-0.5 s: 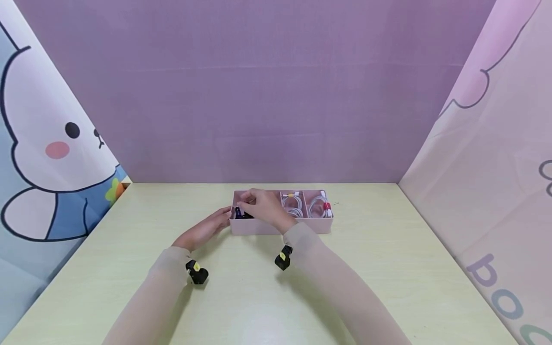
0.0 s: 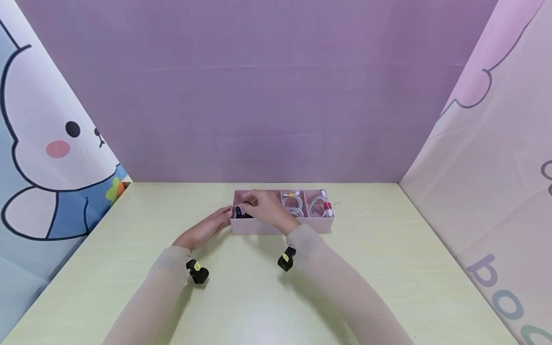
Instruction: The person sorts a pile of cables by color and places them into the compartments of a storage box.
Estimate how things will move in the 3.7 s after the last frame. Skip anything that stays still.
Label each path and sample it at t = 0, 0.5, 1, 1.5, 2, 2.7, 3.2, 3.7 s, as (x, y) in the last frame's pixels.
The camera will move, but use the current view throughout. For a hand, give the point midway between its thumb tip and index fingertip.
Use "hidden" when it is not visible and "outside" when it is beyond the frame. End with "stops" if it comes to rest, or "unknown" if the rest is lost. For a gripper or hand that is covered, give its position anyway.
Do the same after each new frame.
right hand: (238, 203) (242, 206) (245, 212) (248, 219) (256, 225) (272, 232) (284, 236) (294, 233)

